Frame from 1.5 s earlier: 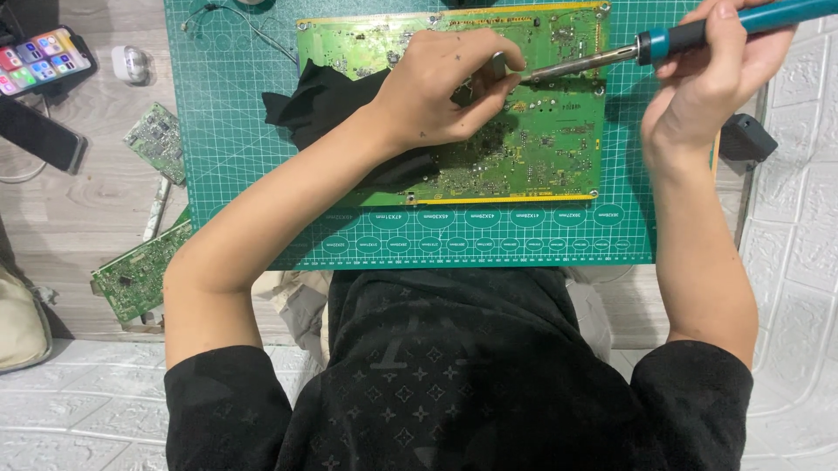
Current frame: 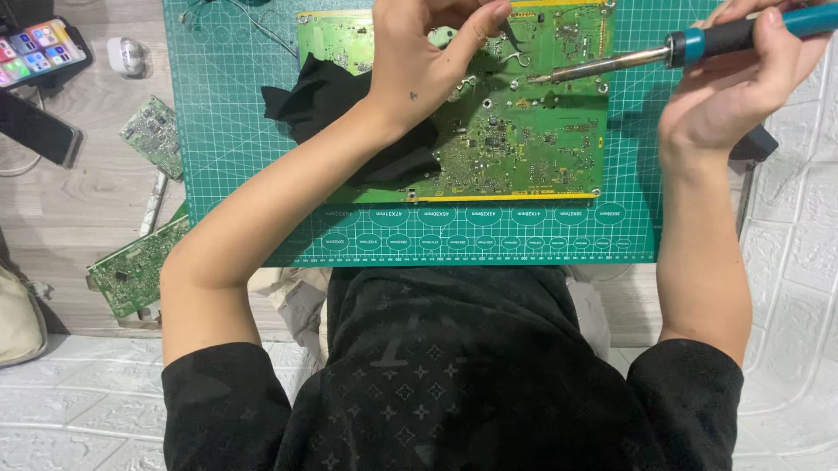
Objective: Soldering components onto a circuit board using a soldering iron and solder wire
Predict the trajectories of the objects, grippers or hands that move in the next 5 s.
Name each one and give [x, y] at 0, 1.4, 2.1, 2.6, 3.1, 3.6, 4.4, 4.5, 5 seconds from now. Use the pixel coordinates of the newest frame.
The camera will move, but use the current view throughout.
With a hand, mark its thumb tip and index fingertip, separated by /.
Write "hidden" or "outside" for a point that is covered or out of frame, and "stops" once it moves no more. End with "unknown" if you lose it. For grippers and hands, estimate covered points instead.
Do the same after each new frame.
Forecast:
left hand: [505, 13]/[494, 1] [527, 100]/[535, 85] [530, 91]/[536, 76] [524, 86]/[536, 71] [524, 89]/[534, 73] [526, 91]/[536, 72] [514, 41]/[516, 24] stops
right hand: [767, 15]/[781, 0] [775, 14]/[777, 30] [775, 15]/[783, 30] [776, 16]/[785, 35] [779, 15]/[778, 36] [777, 21]/[783, 43] [764, 13]/[778, 29] [763, 14]/[777, 31] [754, 14]/[772, 26]

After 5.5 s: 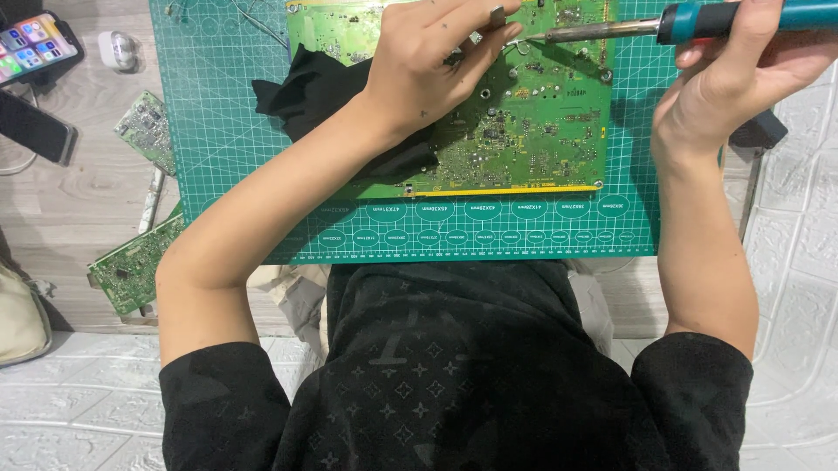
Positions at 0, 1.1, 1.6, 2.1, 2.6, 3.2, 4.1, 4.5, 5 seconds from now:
teal-handled soldering iron: [680, 22] [682, 26] [681, 28] [679, 27] [680, 27] [697, 7] [684, 3] stops
right hand: outside/[791, 1] outside/[795, 6] outside/[787, 6] outside/[791, 3] [764, 0]/[790, 3] outside outside outside outside

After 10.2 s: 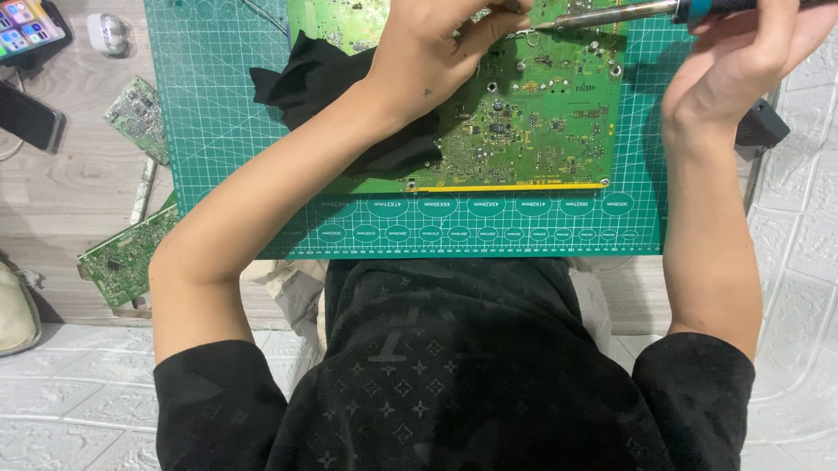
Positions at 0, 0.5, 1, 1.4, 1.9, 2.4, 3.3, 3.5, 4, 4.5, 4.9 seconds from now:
teal-handled soldering iron: [695, 7] [700, 7] [701, 9] [703, 9] [705, 9] [703, 11] [721, 6] [722, 2] outside outside outside

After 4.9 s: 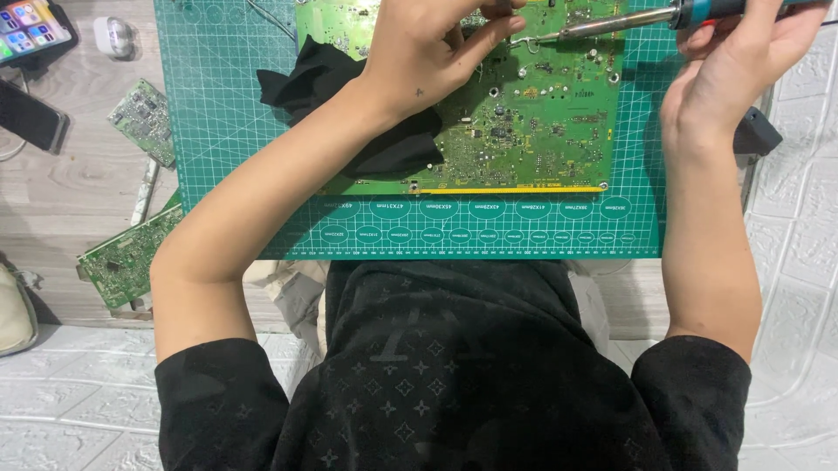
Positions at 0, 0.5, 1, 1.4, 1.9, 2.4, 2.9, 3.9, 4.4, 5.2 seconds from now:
teal-handled soldering iron: [694, 10] [695, 10] [698, 12] [698, 12] [697, 15] [696, 17] [695, 18] [713, 17] [724, 13] [719, 14]
bent solder wire: [522, 41] [522, 41] [522, 41] [522, 41] [522, 41] [522, 41] [523, 38] [534, 29] [530, 17] outside
left hand: [514, 25]/[508, 15] [514, 21]/[511, 12] [514, 25]/[507, 16] [513, 26]/[507, 14] [513, 26]/[506, 15] [512, 28]/[506, 16] [512, 28]/[506, 17] [524, 36]/[519, 28] unknown

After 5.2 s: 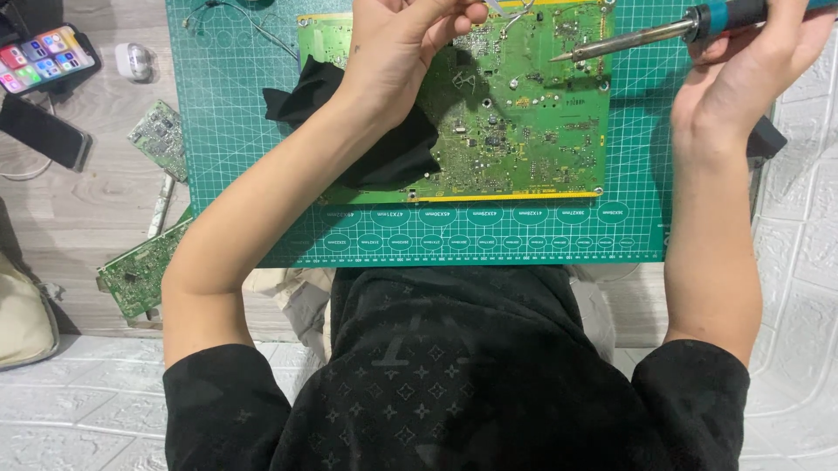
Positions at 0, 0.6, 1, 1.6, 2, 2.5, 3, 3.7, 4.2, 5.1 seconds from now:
teal-handled soldering iron: [707, 21] [715, 20] [699, 21] [694, 17] [702, 16] [707, 15] [691, 18] [679, 17] stops
bent solder wire: [509, 13] [509, 57] [514, 51] [513, 50] [512, 55] [517, 60] stops
dark metal tweezers: hidden [499, 18] [499, 48] [487, 53] [491, 43] [486, 40] [487, 62] [490, 42] stops
left hand: outside [512, 30]/[501, 35] [514, 51]/[509, 41] [512, 48]/[504, 41] [508, 39]/[500, 39] [510, 48]/[502, 44] [518, 56]/[509, 49] [515, 49]/[506, 40] stops
right hand: outside outside outside outside outside/[775, 3] outside/[781, 2] outside outside outside/[748, 0] outside

